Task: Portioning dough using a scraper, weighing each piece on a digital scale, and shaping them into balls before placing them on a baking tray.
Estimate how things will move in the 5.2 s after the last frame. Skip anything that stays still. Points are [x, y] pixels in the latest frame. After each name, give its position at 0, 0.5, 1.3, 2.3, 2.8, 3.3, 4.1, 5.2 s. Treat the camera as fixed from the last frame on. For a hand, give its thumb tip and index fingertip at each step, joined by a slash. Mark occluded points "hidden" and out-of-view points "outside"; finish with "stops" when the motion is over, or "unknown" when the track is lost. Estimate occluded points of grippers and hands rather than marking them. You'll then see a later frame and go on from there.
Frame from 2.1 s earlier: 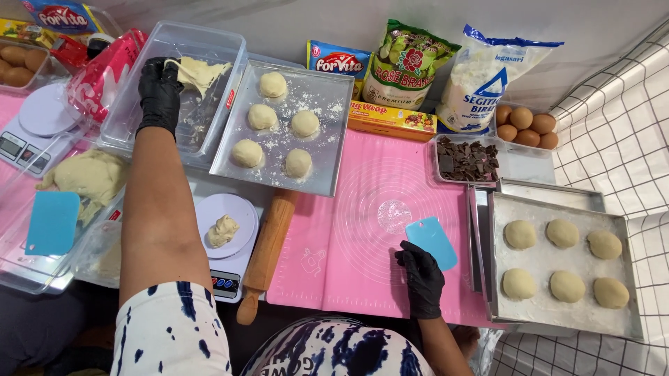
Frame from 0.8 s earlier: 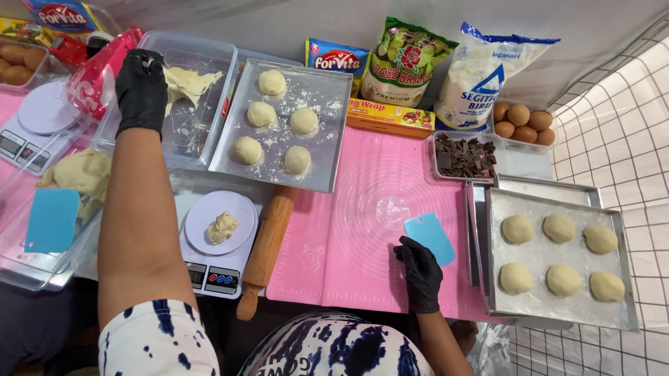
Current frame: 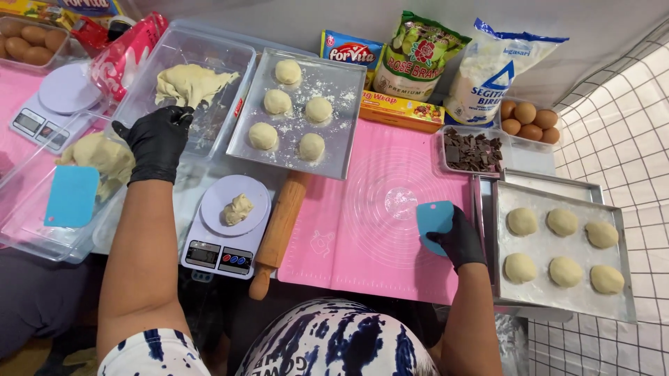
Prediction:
blue plastic dough scraper: [435, 225] [259, 100] [183, 109] [247, 60] [409, 222] [429, 240] [429, 240] [232, 188]
left hand: [192, 114]/[185, 113] [196, 117]/[188, 122] [182, 108]/[174, 113] [191, 165]/[186, 154] [238, 222]/[237, 216] [215, 186]/[210, 177] [197, 198]/[175, 168] [243, 213]/[235, 199]
right hand: [427, 235]/[453, 203] [269, 100]/[272, 70] [196, 106]/[172, 93] [265, 68]/[278, 46] [419, 224]/[437, 214] [439, 242]/[453, 237] [439, 243]/[453, 238] [244, 190]/[231, 171]

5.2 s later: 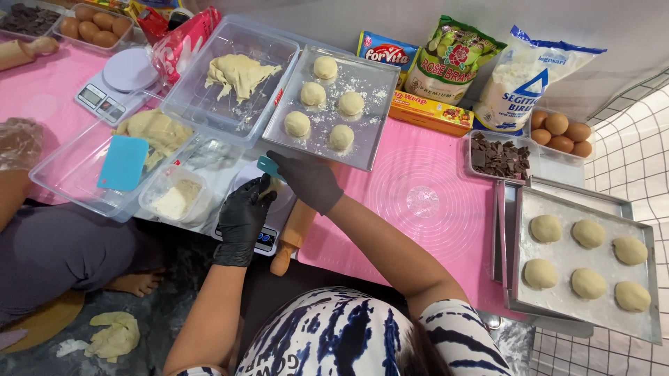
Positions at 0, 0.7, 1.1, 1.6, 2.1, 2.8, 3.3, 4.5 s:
blue plastic dough scraper: [269, 166] [265, 165] [265, 167] [267, 147] [323, 190] [427, 215] [429, 221] [441, 219]
left hand: [275, 192]/[269, 178] [277, 195]/[270, 183] [275, 192]/[268, 179] [283, 207]/[263, 170] [298, 217]/[293, 185] [235, 124]/[238, 113] [258, 93]/[246, 73] [242, 184]/[240, 174]
right hand: [279, 170]/[270, 150] [276, 170]/[256, 159] [285, 176]/[266, 162] [278, 161]/[275, 134] [322, 178]/[333, 165] [440, 218]/[454, 215] [442, 224]/[457, 222] [455, 218]/[463, 219]

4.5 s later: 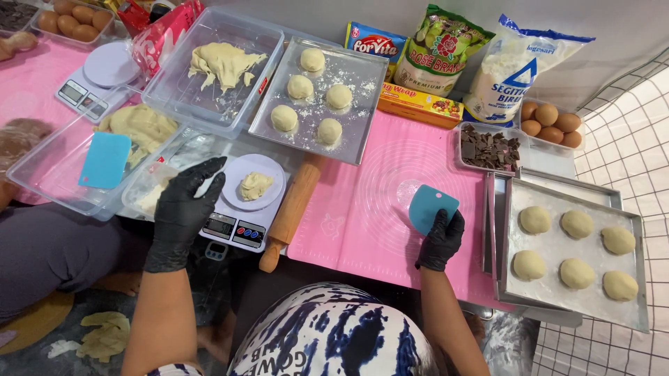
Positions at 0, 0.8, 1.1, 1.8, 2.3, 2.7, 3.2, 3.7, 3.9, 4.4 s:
left hand: [226, 175]/[223, 165] [235, 82]/[221, 77] [228, 82]/[219, 78] [236, 70]/[226, 78] [256, 61]/[239, 79] [232, 94]/[227, 77] [250, 185]/[248, 181] [251, 193]/[248, 183] [243, 174]/[246, 176] [223, 167]/[231, 156]

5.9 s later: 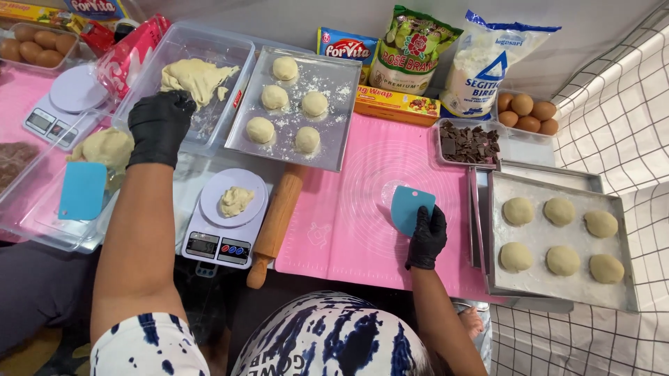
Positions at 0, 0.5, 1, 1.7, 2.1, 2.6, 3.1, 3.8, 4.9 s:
large ragged dough lump: [197, 79] [200, 76] [200, 78] [210, 76] [212, 77] [204, 78] stops
left hand: [191, 107]/[184, 98] [208, 102]/[199, 98] [190, 98]/[194, 97] [191, 84]/[197, 70] [198, 72]/[203, 65] [185, 74]/[178, 62] [192, 70]/[187, 62] [228, 183]/[225, 181] [241, 200]/[237, 186]

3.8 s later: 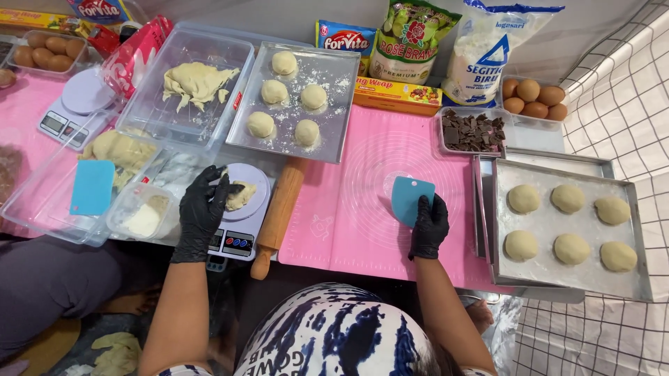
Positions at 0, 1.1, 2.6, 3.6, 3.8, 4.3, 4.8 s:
small dough portion: [240, 195] [243, 193] [238, 194] [225, 179] [212, 183] [288, 201] [365, 211]
left hand: [230, 179]/[227, 177] [243, 196]/[240, 183] [171, 177]/[167, 168] [230, 169]/[232, 170] [202, 165]/[212, 162] [266, 182]/[285, 176] [381, 236]/[372, 193]

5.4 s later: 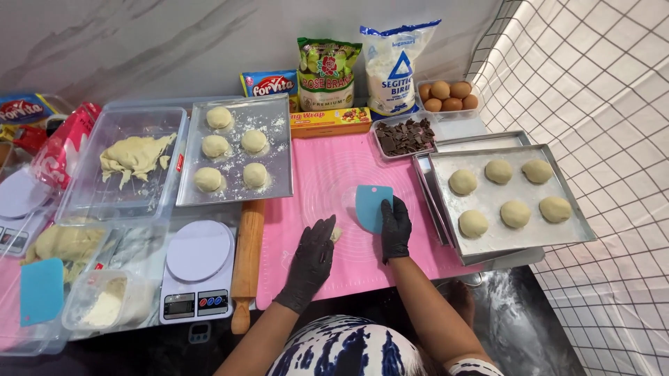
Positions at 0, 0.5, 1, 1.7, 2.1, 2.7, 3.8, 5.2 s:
blue plastic dough scraper: [373, 208] [373, 206] [376, 209] [387, 209] [388, 211] [388, 212] [386, 212] [376, 206]
left hand: [330, 243]/[334, 220] [332, 243]/[320, 217] [329, 262]/[321, 234] [319, 259]/[303, 232] [320, 260]/[307, 231] [321, 258]/[311, 232] [322, 259]/[308, 232] [302, 247]/[292, 224]
right hand: [385, 200]/[390, 196] [385, 200]/[389, 196] [389, 205]/[387, 198] [400, 208]/[397, 199] [395, 212]/[399, 199] [397, 214]/[400, 203] [391, 204]/[402, 196] [329, 234]/[327, 218]

